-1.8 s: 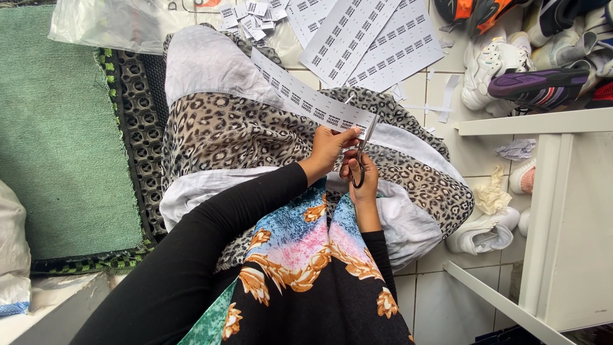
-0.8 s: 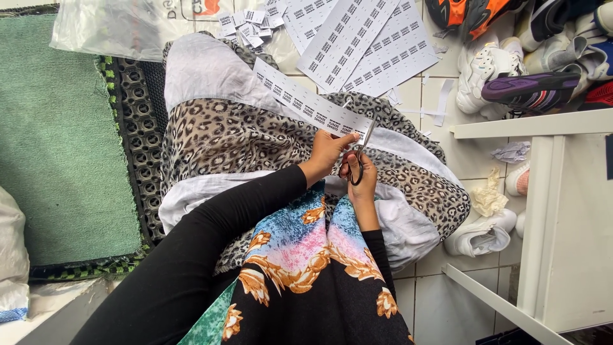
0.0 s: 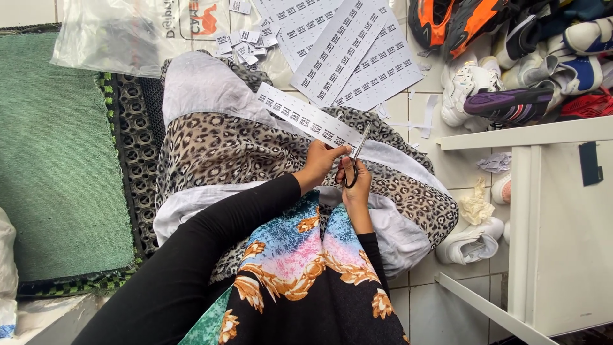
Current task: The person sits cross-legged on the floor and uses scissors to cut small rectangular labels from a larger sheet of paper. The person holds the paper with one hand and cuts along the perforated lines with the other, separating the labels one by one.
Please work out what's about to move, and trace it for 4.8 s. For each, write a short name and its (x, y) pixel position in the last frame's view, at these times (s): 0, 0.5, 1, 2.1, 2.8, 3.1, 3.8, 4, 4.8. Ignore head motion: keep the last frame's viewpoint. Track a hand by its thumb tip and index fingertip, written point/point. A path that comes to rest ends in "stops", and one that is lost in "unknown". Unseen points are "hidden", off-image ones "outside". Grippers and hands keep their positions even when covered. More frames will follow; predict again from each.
black-handled scissors: (355, 158) (397, 153) (404, 153) (342, 171) (345, 165) stops
strip of printed paper labels: (308, 120) (358, 92) (369, 133) (352, 116) (355, 131) stops
left hand: (351, 152)/(345, 155) (350, 135)/(357, 119) (346, 147)/(359, 135) (336, 121)/(339, 115) (342, 139)/(340, 138) (343, 141)/(341, 138) stops
right hand: (346, 155)/(342, 163) (382, 151)/(382, 146) (381, 145)/(399, 145) (326, 182)/(330, 173) (334, 174)/(332, 164) (335, 174)/(332, 163) (340, 172)/(334, 162) stops

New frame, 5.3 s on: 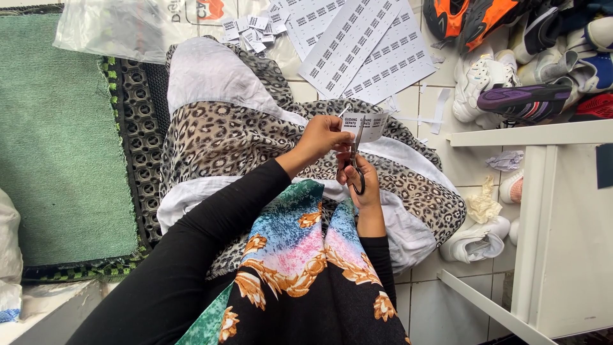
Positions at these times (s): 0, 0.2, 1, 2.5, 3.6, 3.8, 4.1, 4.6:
black-handled scissors: (354, 157) (354, 156) (353, 155) (357, 153) (369, 158) (374, 158) (371, 157) (402, 162)
strip of printed paper labels: (366, 126) (366, 126) (371, 127) (383, 135) (354, 138) (364, 130) (339, 120) (374, 142)
left hand: (351, 138)/(348, 136) (351, 138)/(349, 137) (353, 138)/(351, 137) (351, 147)/(350, 145) (318, 155)/(323, 140) (330, 134)/(330, 135) (329, 131)/(339, 117) (328, 147)/(335, 129)
right hand: (346, 165)/(341, 157) (345, 166)/(340, 157) (342, 163)/(340, 158) (347, 155)/(343, 158) (352, 157)/(356, 156) (358, 155)/(361, 153) (360, 148)/(362, 147) (388, 150)/(397, 153)

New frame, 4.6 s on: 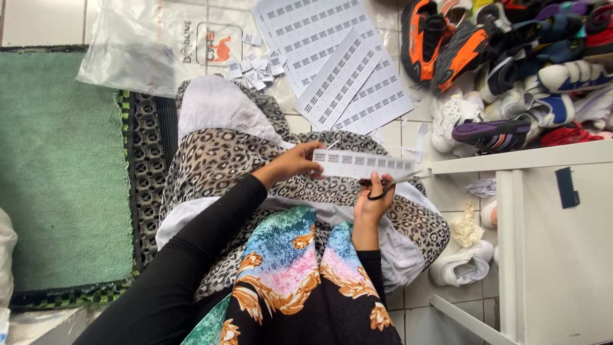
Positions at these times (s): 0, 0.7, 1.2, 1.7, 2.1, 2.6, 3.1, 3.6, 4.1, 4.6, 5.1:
black-handled scissors: (388, 185) (383, 177) (356, 176) (358, 177) (358, 177) (363, 132) (357, 105) (367, 144) (326, 182) (328, 174) (326, 171)
strip of printed paper labels: (362, 166) (360, 153) (342, 143) (343, 143) (342, 143) (337, 142) (342, 144) (341, 143) (343, 143) (345, 146) (346, 148)
left hand: (321, 170)/(327, 154) (315, 141)/(315, 133) (308, 139)/(310, 130) (306, 132)/(310, 130) (307, 132)/(310, 130) (309, 133)/(312, 132) (309, 136)/(312, 134) (309, 139)/(312, 133) (314, 142)/(314, 137) (320, 151)/(317, 145) (321, 154)/(318, 147)
right hand: (375, 174)/(383, 177) (369, 169)/(382, 170) (340, 179)/(351, 175) (342, 178)/(356, 171) (342, 180)/(356, 171) (359, 150)/(365, 136) (379, 113)/(368, 103) (342, 160)/(366, 150) (314, 188)/(316, 185) (317, 176)/(318, 177) (318, 175)/(316, 173)

